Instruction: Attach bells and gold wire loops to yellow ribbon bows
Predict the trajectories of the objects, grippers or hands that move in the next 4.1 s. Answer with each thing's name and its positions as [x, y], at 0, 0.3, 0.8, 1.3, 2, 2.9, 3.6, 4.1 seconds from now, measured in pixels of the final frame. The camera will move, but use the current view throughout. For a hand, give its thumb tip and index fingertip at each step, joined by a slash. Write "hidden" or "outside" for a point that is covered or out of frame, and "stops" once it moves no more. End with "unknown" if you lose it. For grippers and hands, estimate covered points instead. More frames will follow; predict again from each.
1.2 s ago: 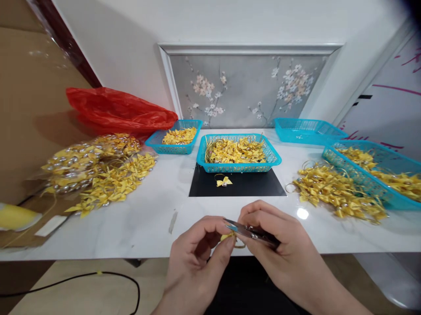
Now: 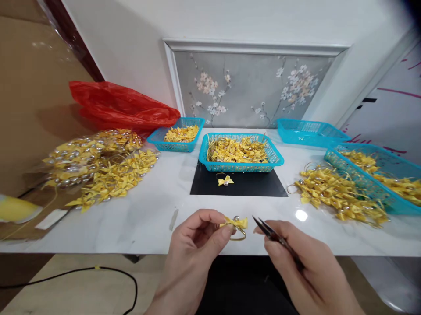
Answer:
metal thread snips: [275, 238] [265, 226] [259, 233] [258, 230] [254, 230] [281, 223] [270, 208] [276, 203]
left hand: [233, 224]/[227, 225] [234, 226]/[233, 226] [237, 230]/[238, 227] [236, 230]/[236, 222] [236, 232]/[241, 226] [233, 223]/[233, 221] [232, 219]/[233, 217] [245, 218]/[239, 218]
right hand: [264, 240]/[254, 235] [250, 225]/[249, 232] [250, 228]/[240, 232] [250, 226]/[241, 227] [251, 222]/[240, 228] [253, 219]/[250, 217] [262, 208]/[258, 199] [273, 205]/[266, 198]

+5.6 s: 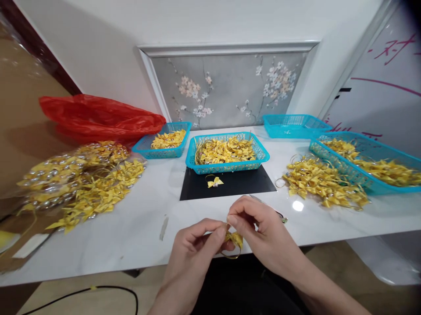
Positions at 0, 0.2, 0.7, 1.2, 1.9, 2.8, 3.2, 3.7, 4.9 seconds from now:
yellow ribbon bow with bell and gold loop: [234, 239] [234, 238] [232, 238] [229, 245] [233, 258] [235, 261] [235, 254] [237, 259] [229, 240]
left hand: [232, 228]/[236, 235] [231, 226]/[234, 230] [230, 225]/[229, 235] [222, 229]/[222, 238] [231, 243]/[229, 246] [229, 245]/[222, 249] [232, 241]/[224, 247] [233, 242]/[225, 248] [221, 234]/[215, 242]
right hand: [231, 217]/[232, 228] [233, 214]/[235, 225] [232, 215]/[234, 226] [233, 220]/[236, 231] [234, 232]/[232, 249] [223, 239]/[226, 246] [232, 233]/[238, 245] [229, 235]/[233, 247] [229, 241]/[232, 242]

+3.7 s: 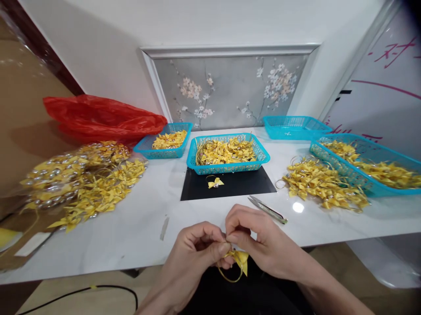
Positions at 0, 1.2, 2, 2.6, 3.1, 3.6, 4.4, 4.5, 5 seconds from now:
yellow ribbon bow with bell and gold loop: [237, 258] [230, 239] [228, 253] [227, 252] [221, 244] [223, 244] [228, 257] [228, 256] [231, 263]
left hand: [234, 242]/[225, 248] [222, 234]/[216, 241] [215, 240]/[215, 248] [214, 240]/[216, 247] [207, 232]/[202, 241] [207, 235]/[201, 244] [220, 237]/[214, 242] [220, 239]/[219, 247] [229, 247]/[224, 253]
right hand: [230, 234]/[233, 247] [230, 241]/[233, 242] [229, 230]/[227, 241] [228, 235]/[226, 251] [237, 237]/[240, 252] [237, 235]/[237, 246] [237, 233]/[226, 248] [235, 234]/[227, 246] [227, 243]/[219, 247]

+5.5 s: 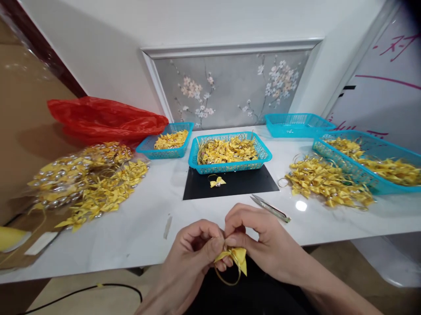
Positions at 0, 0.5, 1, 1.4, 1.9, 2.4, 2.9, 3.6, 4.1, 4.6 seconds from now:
yellow ribbon bow with bell and gold loop: [234, 257] [233, 254] [234, 252] [232, 243] [234, 250] [232, 247] [234, 247] [232, 248] stops
left hand: [225, 236]/[221, 248] [226, 236]/[221, 244] [227, 234]/[219, 243] [228, 238]/[217, 243] [233, 245]/[226, 251] [229, 235]/[222, 246] [230, 239]/[222, 249] [228, 234]/[221, 246] [225, 236]/[215, 246] [221, 237]/[213, 244]
right hand: [226, 237]/[230, 247] [230, 232]/[229, 249] [235, 230]/[229, 249] [237, 246]/[239, 246] [234, 237]/[234, 248] [233, 233]/[236, 246] [234, 232]/[237, 246] [232, 232]/[236, 248] [233, 233]/[230, 243] [234, 231]/[231, 237]

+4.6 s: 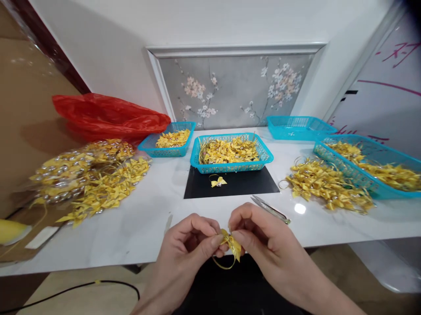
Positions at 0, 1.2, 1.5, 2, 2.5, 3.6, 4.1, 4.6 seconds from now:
yellow ribbon bow with bell and gold loop: [231, 244] [225, 257] [225, 255] [225, 252] [225, 252] [229, 235] [240, 234] [238, 237]
left hand: [222, 235]/[215, 242] [210, 250]/[220, 254] [210, 248]/[221, 251] [213, 243]/[222, 247] [214, 240]/[221, 246] [213, 230]/[215, 239] [231, 243]/[228, 224] [238, 232]/[239, 229]
right hand: [236, 230]/[233, 236] [232, 232]/[220, 244] [240, 235]/[221, 248] [238, 231]/[224, 238] [240, 235]/[229, 248] [244, 223]/[238, 237] [243, 215]/[242, 227] [242, 216]/[241, 231]

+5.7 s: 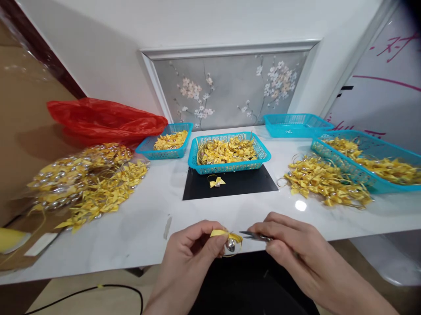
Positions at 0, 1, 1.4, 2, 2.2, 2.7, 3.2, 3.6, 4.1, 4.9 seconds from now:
yellow ribbon bow with bell and gold loop: [230, 241] [231, 242] [233, 245] [233, 246] [229, 239] [227, 229] [229, 230] [230, 229] [230, 233] [227, 225]
metal thread snips: [262, 237] [259, 232] [255, 235] [251, 237] [256, 223] [260, 222] [265, 207] [255, 241] [252, 239] [280, 201]
left hand: [226, 232]/[228, 238] [229, 236]/[232, 240] [230, 238]/[234, 244] [230, 238]/[234, 244] [226, 233]/[231, 235] [223, 226]/[228, 225] [210, 231]/[230, 230] [209, 235]/[230, 232] [211, 240]/[229, 241] [217, 228]/[221, 231]
right hand: [265, 238]/[249, 241] [257, 230]/[251, 241] [253, 231]/[250, 245] [247, 233]/[237, 242] [251, 222]/[239, 223] [255, 221]/[241, 218] [266, 208]/[260, 203] [252, 245]/[243, 245] [248, 242]/[251, 260] [276, 200]/[273, 195]

